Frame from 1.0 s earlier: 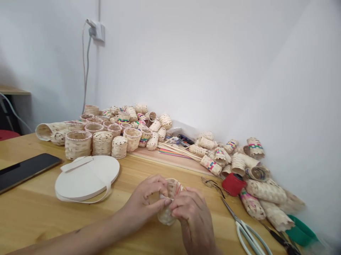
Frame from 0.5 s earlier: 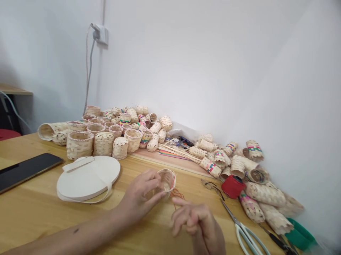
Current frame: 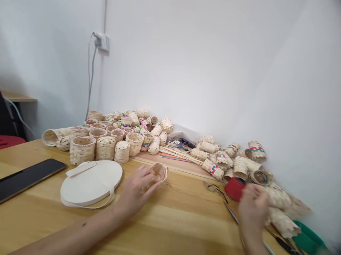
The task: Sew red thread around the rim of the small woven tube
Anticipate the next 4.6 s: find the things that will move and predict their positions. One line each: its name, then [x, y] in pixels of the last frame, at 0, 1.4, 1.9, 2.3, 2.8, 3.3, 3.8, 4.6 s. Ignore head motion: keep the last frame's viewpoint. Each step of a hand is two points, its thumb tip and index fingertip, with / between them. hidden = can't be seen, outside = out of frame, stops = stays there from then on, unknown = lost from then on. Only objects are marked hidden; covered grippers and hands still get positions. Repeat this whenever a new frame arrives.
small woven bamboo tube: [157, 175] [142, 250] [139, 205] [132, 152] [165, 183] [159, 178] [166, 186] [160, 178]
red thread with needle: [178, 188] [180, 212] [183, 198] [181, 173] [173, 199] [186, 200] [174, 200] [190, 200]
left hand: [159, 182]/[157, 186] [141, 230]/[133, 230] [144, 169]/[150, 183] [138, 153]/[135, 157] [164, 192]/[163, 197] [161, 187]/[159, 192] [167, 196]/[164, 203] [162, 187]/[159, 191]
right hand: [237, 181]/[237, 185] [205, 185]/[204, 189] [205, 188]/[202, 183] [236, 188]/[237, 183] [171, 202]/[171, 197] [192, 190]/[195, 201] [170, 202]/[169, 201] [200, 190]/[198, 187]

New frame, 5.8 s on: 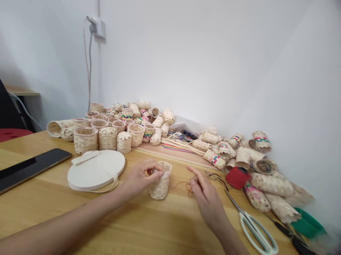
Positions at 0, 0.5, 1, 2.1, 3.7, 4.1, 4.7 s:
small woven bamboo tube: [160, 181] [169, 177] [169, 178] [165, 184] [168, 174] stops
red thread with needle: [184, 186] [205, 185] [199, 186] [205, 185] stops
left hand: [163, 172]/[163, 177] [168, 189]/[170, 193] [169, 190]/[171, 196] [167, 179]/[169, 183] [169, 182]/[170, 186] unknown
right hand: [192, 179]/[187, 169] [171, 191]/[175, 200] [173, 198]/[180, 210] [178, 187]/[173, 188] [176, 188]/[171, 191] [173, 187]/[171, 191] [178, 185]/[177, 177]

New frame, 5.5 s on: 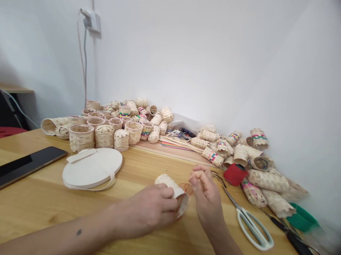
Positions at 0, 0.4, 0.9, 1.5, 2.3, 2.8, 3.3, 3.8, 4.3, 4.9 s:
small woven bamboo tube: [169, 190] [173, 202] [164, 208] [163, 201] [160, 197] [159, 202] [158, 204] [160, 207] [160, 199] [163, 188]
red thread with needle: [186, 188] [182, 211] [176, 215] [179, 211] [168, 199] [196, 183] [172, 194] [184, 189] [193, 191] [202, 183]
right hand: [190, 175]/[187, 185] [204, 171]/[200, 178] [197, 176]/[197, 177] [180, 185]/[182, 193] [179, 189]/[179, 187] [210, 170]/[211, 178] [177, 191]/[172, 189] [187, 178]/[188, 186] [197, 172]/[195, 168] [176, 189]/[175, 194]

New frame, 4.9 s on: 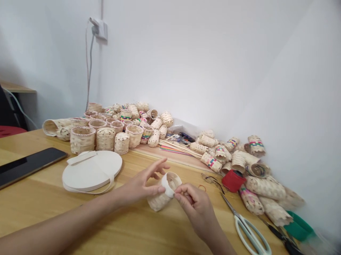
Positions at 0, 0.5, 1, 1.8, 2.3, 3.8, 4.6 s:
small woven bamboo tube: [164, 193] [164, 183] [164, 189] [164, 191] [161, 197] [157, 209] [157, 203]
red thread with needle: [201, 188] [188, 193] [180, 187] [179, 191] [201, 189] [198, 191] [199, 191]
left hand: [164, 190]/[168, 161] [165, 195]/[171, 172] [162, 193]/[172, 180] [162, 198]/[174, 182] [165, 205]/[174, 182] [167, 203]/[177, 197] [166, 198]/[176, 189]
right hand: [176, 194]/[175, 199] [188, 189]/[179, 179] [182, 195]/[178, 201] [178, 197]/[171, 202] [175, 199]/[173, 208] [172, 202]/[171, 209] [174, 198]/[171, 197]

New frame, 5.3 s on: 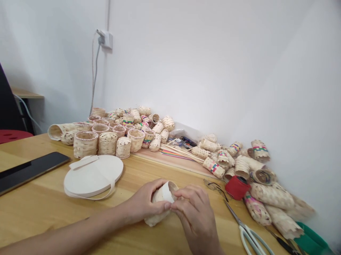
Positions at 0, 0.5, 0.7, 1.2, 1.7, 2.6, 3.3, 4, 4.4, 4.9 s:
small woven bamboo tube: [161, 203] [144, 157] [147, 161] [161, 181] [151, 165] [153, 171] [159, 192] [162, 217] [167, 201] [168, 202]
red thread with needle: [174, 201] [174, 177] [186, 186] [172, 191] [214, 194] [192, 199] [186, 197] [206, 193] stops
left hand: [171, 206]/[173, 192] [148, 162]/[144, 149] [151, 167]/[147, 151] [163, 191]/[165, 169] [153, 172]/[150, 154] [154, 178]/[153, 158] [166, 191]/[163, 171] [171, 202]/[172, 203] [167, 189]/[166, 195] [167, 190]/[166, 195]
right hand: [175, 205]/[171, 209] [209, 186]/[207, 191] [229, 182]/[229, 183] [168, 200]/[167, 201] [223, 184]/[220, 188] [204, 192]/[209, 200] [189, 193]/[185, 181] [178, 201]/[173, 202] [179, 199]/[172, 199] [179, 197]/[174, 198]

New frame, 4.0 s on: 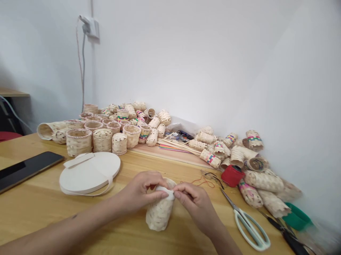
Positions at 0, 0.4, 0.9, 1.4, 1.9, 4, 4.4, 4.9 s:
small woven bamboo tube: [160, 207] [165, 192] [166, 193] [166, 192] [165, 190] [177, 204] [164, 211] [158, 207]
red thread with needle: [202, 183] [202, 182] [203, 182] [203, 181] [204, 181] [189, 189] [185, 200] [172, 214]
left hand: [169, 193]/[170, 194] [164, 181]/[164, 187] [165, 182]/[164, 187] [165, 181]/[164, 187] [166, 183]/[165, 188] [177, 218]/[172, 223] [171, 209]/[165, 215] [164, 195]/[161, 200]
right hand: [175, 191]/[171, 192] [177, 189]/[170, 190] [177, 188]/[172, 189] [177, 188]/[171, 188] [176, 189]/[171, 188] [199, 175]/[196, 179] [219, 169]/[220, 175] [174, 200]/[173, 192]

